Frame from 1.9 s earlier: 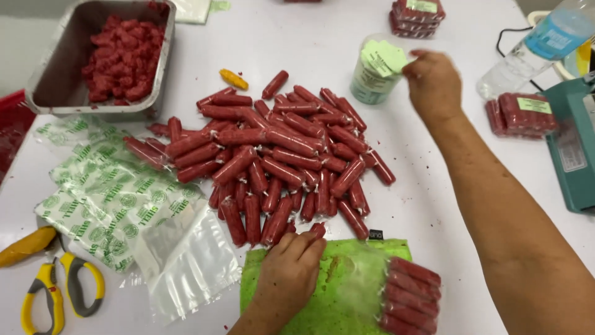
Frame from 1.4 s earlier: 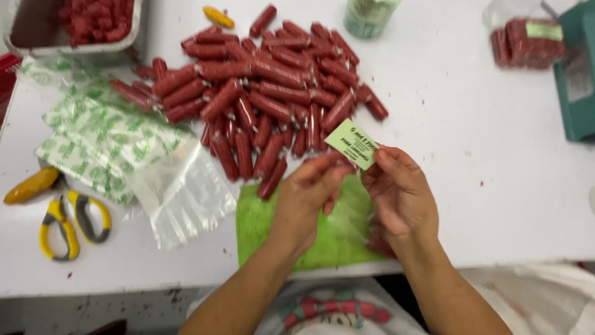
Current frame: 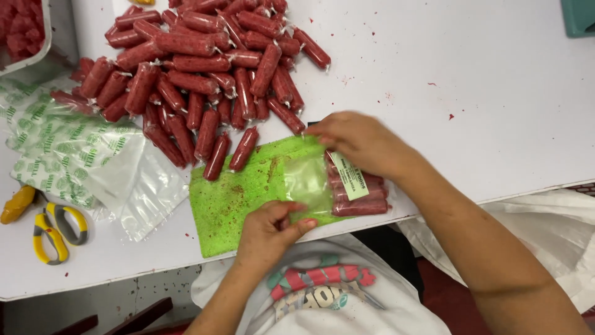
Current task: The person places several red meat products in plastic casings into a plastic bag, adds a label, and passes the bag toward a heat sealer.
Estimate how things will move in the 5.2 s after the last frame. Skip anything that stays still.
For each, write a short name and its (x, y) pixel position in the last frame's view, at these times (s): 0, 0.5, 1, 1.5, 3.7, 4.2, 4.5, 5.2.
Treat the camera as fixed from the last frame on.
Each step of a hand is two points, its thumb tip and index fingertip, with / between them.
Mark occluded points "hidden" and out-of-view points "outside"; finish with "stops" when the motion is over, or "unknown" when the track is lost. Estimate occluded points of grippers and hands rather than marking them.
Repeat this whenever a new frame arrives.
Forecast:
clear bag of red sausages: (339, 184) (316, 206) (326, 197) (323, 226) outside outside outside outside
pale green printed label: (349, 175) hidden hidden hidden outside outside outside outside
clear plastic bag: hidden hidden hidden hidden hidden (116, 192) (133, 184) (358, 169)
left hand: (313, 227)/(304, 214) (294, 249)/(285, 168) (324, 224)/(316, 195) (321, 237)/(331, 209) (261, 223)/(258, 209) (159, 210)/(153, 201) (142, 198)/(138, 199) (327, 243)/(338, 207)
right hand: (317, 142)/(308, 135) (355, 195)/(351, 197) (353, 175)/(362, 127) (340, 220)/(337, 185) outside (357, 204)/(347, 183) (343, 215)/(330, 206) (364, 179)/(403, 131)

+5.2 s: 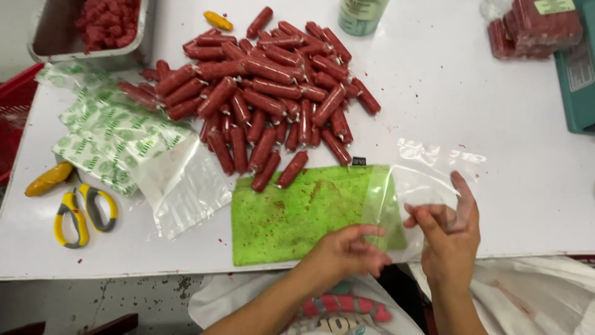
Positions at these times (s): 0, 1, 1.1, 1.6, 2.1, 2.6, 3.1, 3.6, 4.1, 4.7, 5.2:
clear plastic bag: (423, 200) (404, 201) (405, 200) (408, 204) (404, 193) (404, 185) (407, 193) (415, 191) (442, 180) (393, 189) (408, 192)
red sausage in plastic casing: (292, 169) (323, 211) (323, 213) (323, 213) (332, 212) (327, 219) (327, 219) (327, 219) (343, 235) (363, 256) (372, 239)
red sausage in plastic casing: (266, 172) (266, 172) (274, 176) (317, 195) (321, 202) (317, 212) (317, 212) (317, 212) (332, 228) (352, 248) hidden
red sausage in plastic casing: (221, 152) (221, 152) (221, 152) (221, 152) (221, 152) (211, 139) (311, 205) (311, 205) (326, 219) (344, 237) hidden
red sausage in plastic casing: (262, 149) (262, 149) (262, 149) (262, 149) (262, 149) (262, 149) (262, 149) (278, 177) (310, 181) hidden hidden
left hand: (383, 263)/(387, 233) (323, 202)/(313, 184) (279, 173)/(272, 156) (328, 201)/(319, 192) (329, 224)/(322, 198) (220, 159)/(202, 124) (287, 194)/(288, 186) (286, 189)/(270, 184) (314, 201)/(327, 181) (358, 267)/(357, 223) (360, 233)/(347, 212)
right hand: (419, 211)/(454, 176) (383, 238)/(381, 230) (387, 232)/(384, 228) (392, 230)/(379, 225) (403, 237)/(383, 223) (401, 224)/(386, 215) (403, 230)/(384, 215) (414, 244)/(385, 224) (418, 236)/(408, 200) (388, 246)/(369, 203) (362, 244)/(352, 212)

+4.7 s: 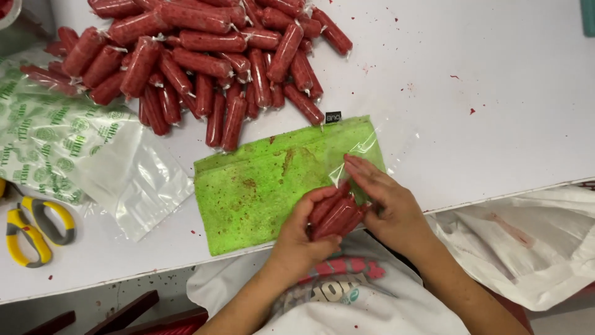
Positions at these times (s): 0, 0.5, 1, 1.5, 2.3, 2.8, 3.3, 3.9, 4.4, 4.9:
clear plastic bag: (372, 149) (375, 146) (337, 164) (318, 163) (315, 173) (317, 171) (315, 172) (315, 168) (322, 157) (341, 169)
red sausage in plastic casing: (349, 223) (357, 204) (366, 184) (361, 168) (348, 187) (350, 186) (348, 188) hidden hidden (372, 164)
red sausage in plastic casing: (336, 217) hidden hidden hidden (338, 176) (341, 174) hidden hidden hidden hidden
red sausage in plastic casing: (233, 123) (233, 123) (233, 123) (233, 123) (233, 123) (239, 216) (311, 190) (331, 159) (341, 144) (343, 163)
left hand: (341, 241)/(336, 192) (341, 202)/(323, 181) (343, 225)/(344, 157) (339, 191)/(340, 164) (279, 204)/(285, 196) (239, 235)/(238, 214) (313, 203)/(308, 185) (297, 198)/(313, 187) (299, 187)/(268, 168) (318, 236)/(315, 238)
right hand: (374, 210)/(347, 168) (343, 216)/(326, 185) (338, 226)/(318, 191) (387, 154)/(389, 131) (355, 160)/(348, 148) (362, 162)/(351, 137) (364, 166)/(353, 132) (346, 183)/(343, 113) (353, 214)/(350, 149) (328, 230)/(308, 208)

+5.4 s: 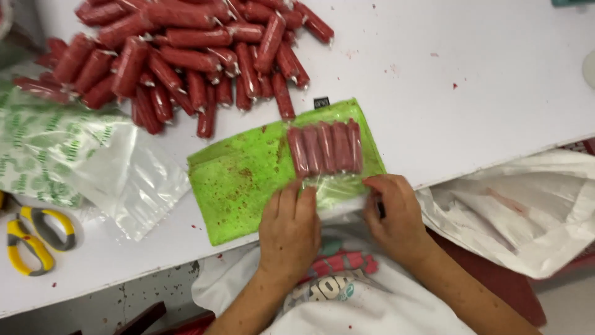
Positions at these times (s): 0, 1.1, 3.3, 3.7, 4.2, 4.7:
pale green printed label: hidden hidden outside outside (315, 194) (272, 203)
red sausage in plastic casing: (354, 146) (366, 160) hidden hidden hidden hidden
red sausage in plastic casing: (326, 148) (328, 156) (368, 170) (368, 170) (357, 166) (346, 161)
left hand: (313, 204)/(313, 185) (323, 183)/(326, 169) (263, 217)/(245, 207) (224, 210)/(206, 194) (309, 205)/(294, 163) (271, 201)/(267, 189)
right hand: (371, 198)/(365, 180) (355, 231)/(329, 223) outside outside (333, 205)/(313, 131) (345, 214)/(340, 144)

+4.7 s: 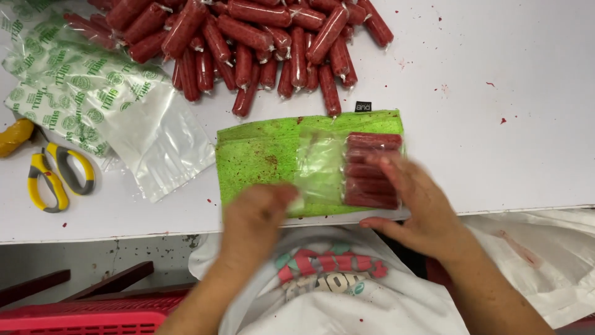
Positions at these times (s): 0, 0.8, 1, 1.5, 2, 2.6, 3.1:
clear plastic bag: (353, 170) (352, 172) (359, 172) (351, 176) (362, 170) (378, 169) (370, 173)
pale green printed label: (294, 200) (348, 168) (368, 164) (369, 172) hidden hidden hidden
red sausage in plastic casing: (367, 171) (357, 178) hidden hidden hidden hidden hidden
left hand: (294, 198)/(292, 185) (345, 165)/(339, 169) (356, 166)/(361, 168) (320, 201)/(315, 197) (344, 177)/(347, 179) (364, 168)/(365, 160) (344, 165)/(334, 136)
right hand: (364, 227)/(379, 159) (378, 208)/(387, 130) (375, 208)/(377, 139) (335, 146)/(328, 137) (410, 158)/(425, 142) (401, 176)/(416, 148) (426, 166)/(451, 142)

